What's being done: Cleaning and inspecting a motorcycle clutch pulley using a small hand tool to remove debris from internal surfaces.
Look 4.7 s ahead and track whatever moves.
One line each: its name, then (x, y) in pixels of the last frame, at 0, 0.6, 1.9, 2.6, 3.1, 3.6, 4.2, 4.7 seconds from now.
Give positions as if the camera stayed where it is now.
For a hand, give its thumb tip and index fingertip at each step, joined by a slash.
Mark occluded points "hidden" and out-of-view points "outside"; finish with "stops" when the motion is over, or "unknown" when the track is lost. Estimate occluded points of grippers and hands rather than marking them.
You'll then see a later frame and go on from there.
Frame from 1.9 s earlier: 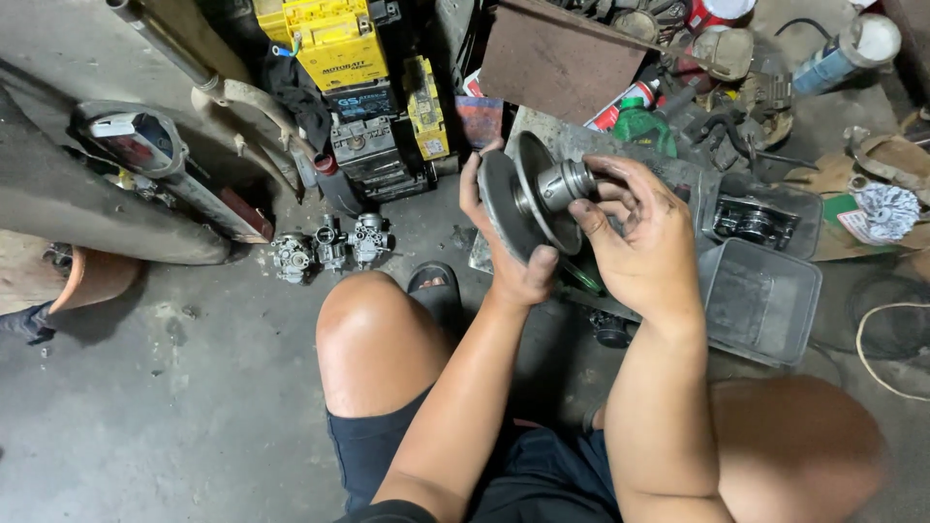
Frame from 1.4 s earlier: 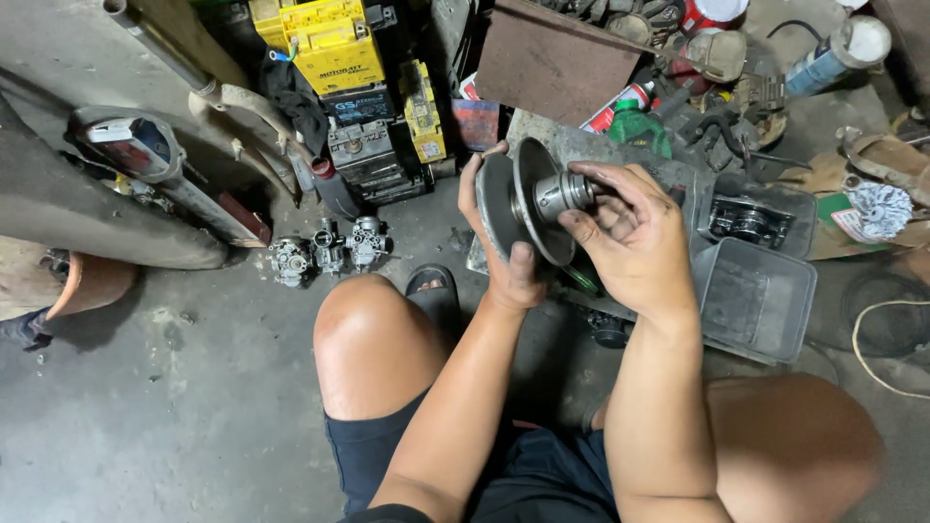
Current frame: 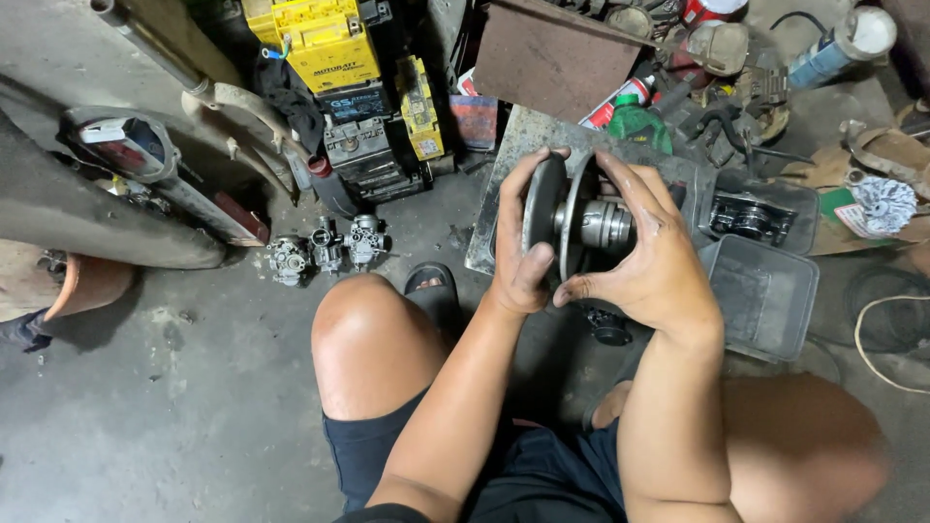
metal clutch pulley: (573, 219) (575, 219) (537, 189) (553, 192) (482, 176) (500, 183) (512, 189) (508, 188)
green-handled pliers: hidden hidden hidden hidden (599, 203) (599, 203) (596, 198) (612, 179)
left hand: (549, 257)/(545, 150) (564, 271)/(557, 153) (467, 183)/(508, 166) (480, 178)/(525, 167) (413, 179)/(464, 144) (432, 185)/(470, 149) (443, 194)/(477, 165) (435, 197)/(469, 163)
right hand: (543, 302)/(592, 154) (546, 299)/(597, 153) (527, 255)/(611, 142) (533, 242)/(617, 140) (687, 210)/(700, 197) (592, 219)/(600, 222) (609, 210)/(613, 213) (616, 187)/(618, 186)

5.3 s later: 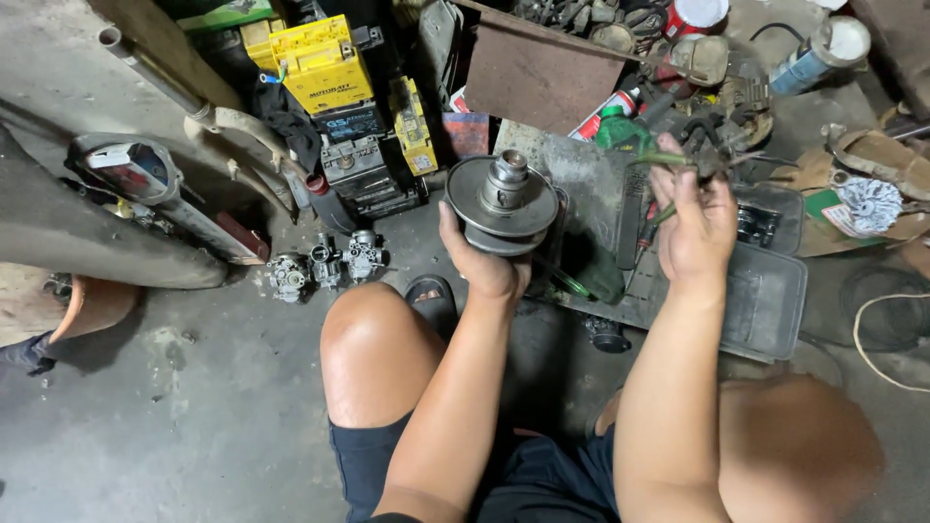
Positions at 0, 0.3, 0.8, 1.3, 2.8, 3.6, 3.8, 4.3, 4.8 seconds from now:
metal clutch pulley: (503, 200) (507, 197) (518, 200) (522, 205) (516, 201) (518, 202) (511, 201) (467, 196) (463, 197)
green-handled pliers: (676, 170) (656, 193) (594, 258) (617, 257) (584, 264) (585, 262) (586, 262) (567, 244) (553, 235)
left hand: (437, 206)/(472, 174) (442, 201)/(478, 173) (475, 174)/(487, 153) (489, 194)/(479, 160) (484, 204)/(464, 152) (496, 206)/(466, 149) (485, 200)/(455, 150) (427, 201)/(413, 162) (420, 200)/(410, 159)
right hand: (687, 168)/(681, 152) (655, 195)/(654, 186) (607, 283)/(596, 285) (640, 260)/(617, 270) (611, 258)/(613, 289) (608, 260)/(612, 285) (609, 259)/(609, 285) (581, 233)/(583, 251) (561, 222)/(555, 239)

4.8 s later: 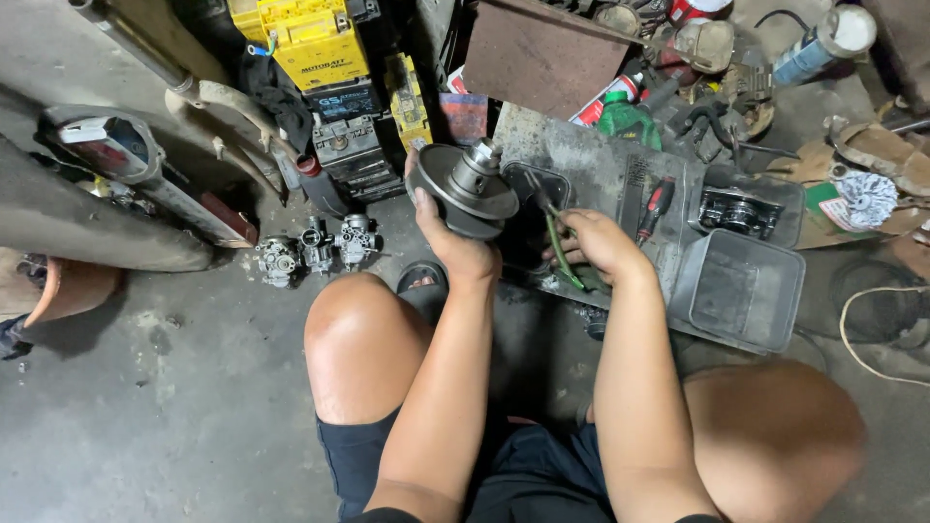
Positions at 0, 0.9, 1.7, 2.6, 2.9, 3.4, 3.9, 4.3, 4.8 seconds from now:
metal clutch pulley: (466, 186) (519, 193) (508, 193) (485, 190) (482, 183) (509, 194) (522, 200) stops
green-handled pliers: (554, 225) (620, 218) (635, 214) stops
small wire brush with green handle: (565, 272) (565, 272) (580, 263) (587, 240) (610, 238) (607, 257) (607, 274) (642, 269) (638, 259)
left hand: (422, 188)/(411, 144) (451, 177)/(506, 147) (446, 175)/(505, 134) (415, 188)/(484, 125) (406, 184)/(450, 141) (428, 188)/(475, 134) (446, 182)/(505, 135) (444, 178)/(509, 134) (447, 179)/(498, 146)
right hand: (562, 213)/(555, 230) (607, 225)/(614, 225) (571, 255)/(566, 252) (580, 245)/(580, 232) (605, 227)/(614, 244) (595, 231)/(601, 261) (588, 246)/(591, 272) (624, 247)/(629, 263) (608, 243)/(618, 252)

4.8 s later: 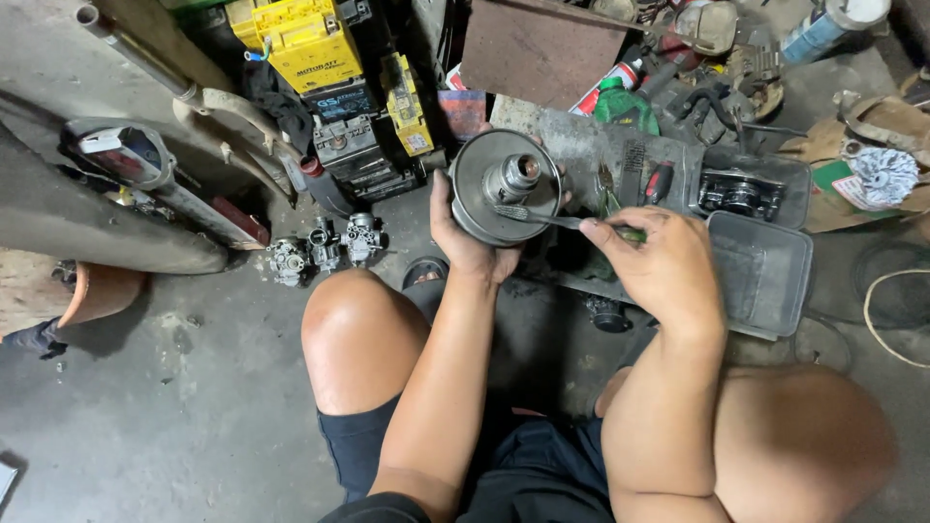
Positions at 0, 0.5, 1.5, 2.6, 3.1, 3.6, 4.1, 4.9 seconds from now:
metal clutch pulley: (506, 186) (506, 190) (529, 200) (558, 225) (530, 203) (473, 181) (489, 192) (493, 181)
small wire brush with green handle: (568, 222) (563, 232) (601, 191) (619, 207) (622, 207) (592, 193) (551, 229) (627, 172)
left hand: (429, 169)/(480, 135) (428, 177)/(481, 123) (458, 171)/(525, 130) (506, 178)/(583, 166) (472, 174)/(531, 142) (410, 175)/(459, 149) (445, 150)/(475, 171) (438, 167)/(483, 152)
right hand: (592, 225)/(606, 235) (596, 231)/(601, 251) (619, 197)/(632, 211) (639, 216)/(665, 219) (647, 219)/(679, 228) (609, 196)/(624, 211) (559, 231)/(573, 234) (650, 181)/(667, 199)

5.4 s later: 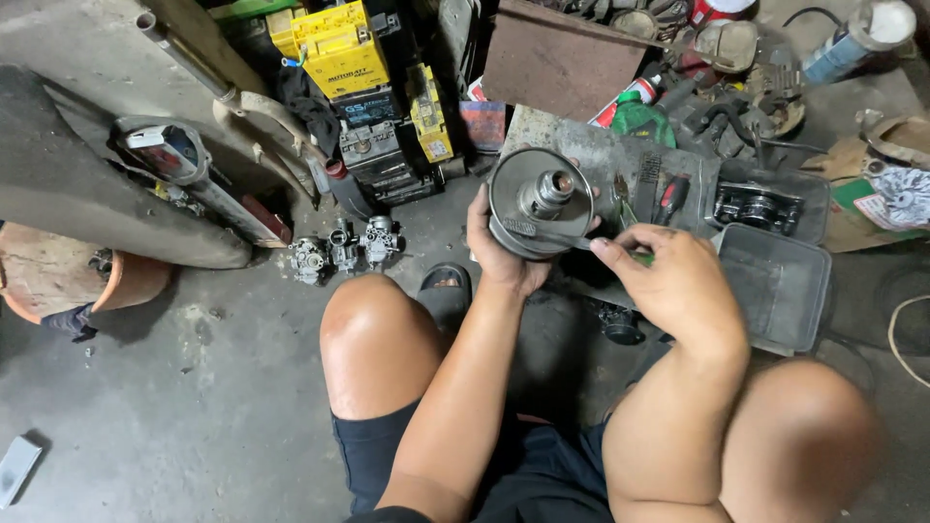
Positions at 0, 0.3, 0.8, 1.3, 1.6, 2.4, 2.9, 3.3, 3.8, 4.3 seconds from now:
metal clutch pulley: (541, 200) (538, 196) (538, 197) (539, 201) (541, 198) (547, 195) (545, 204) (519, 196) (531, 196) (540, 201)
small wire brush with green handle: (575, 243) (572, 236) (566, 224) (573, 238) (612, 244) (559, 219) (546, 227) (564, 256) (607, 241) (619, 212)
left hand: (477, 180)/(527, 159) (474, 185)/(515, 133) (481, 203)/(486, 150) (481, 200)/(499, 145) (484, 189)/(526, 129) (497, 207)/(503, 140) (473, 205)/(491, 138) (455, 200)/(475, 134) (458, 183)/(506, 154) (475, 183)/(527, 161)
right hand: (607, 242)/(610, 263) (599, 241)/(600, 270) (593, 236)/(591, 270) (597, 246)/(599, 266) (640, 254)/(657, 258) (583, 249)/(581, 278) (571, 255)/(570, 300) (599, 271)/(608, 312) (633, 251)/(635, 268) (645, 226)/(643, 240)

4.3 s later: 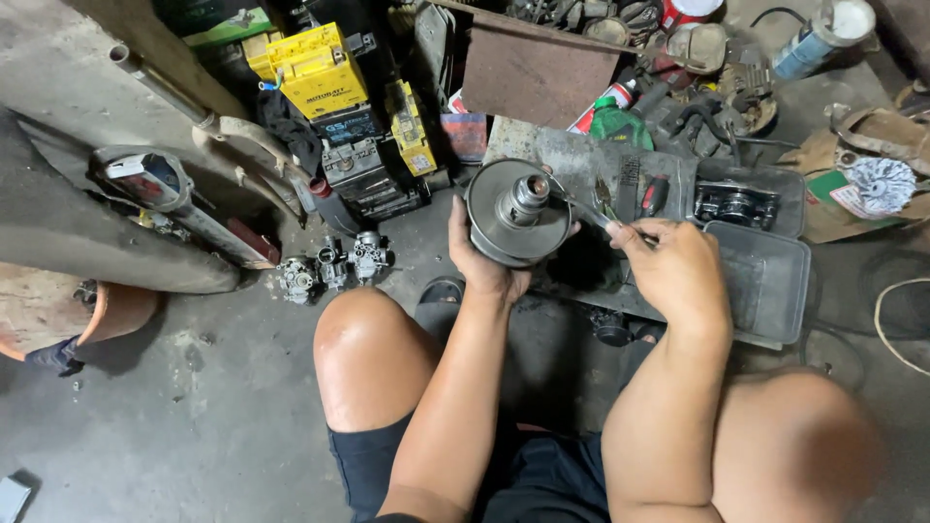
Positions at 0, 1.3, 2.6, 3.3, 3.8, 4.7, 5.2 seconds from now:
metal clutch pulley: (517, 209) (509, 210) (544, 248) (532, 243) (507, 210) (495, 204) (492, 204)
small wire brush with green handle: (596, 216) (569, 233) (599, 220) (595, 214) (592, 229) (541, 250) (581, 224)
left hand: (453, 195)/(504, 171) (461, 183)/(498, 187) (508, 201)/(568, 198) (494, 189)/(541, 194) (452, 185)/(487, 165) (429, 183)/(461, 167) (436, 177)/(462, 170)
right hand: (620, 229)/(621, 242) (594, 244)/(595, 258) (621, 231)/(635, 229) (619, 221)/(625, 227) (616, 241)/(620, 254) (563, 259)/(571, 281) (603, 234)/(611, 245)

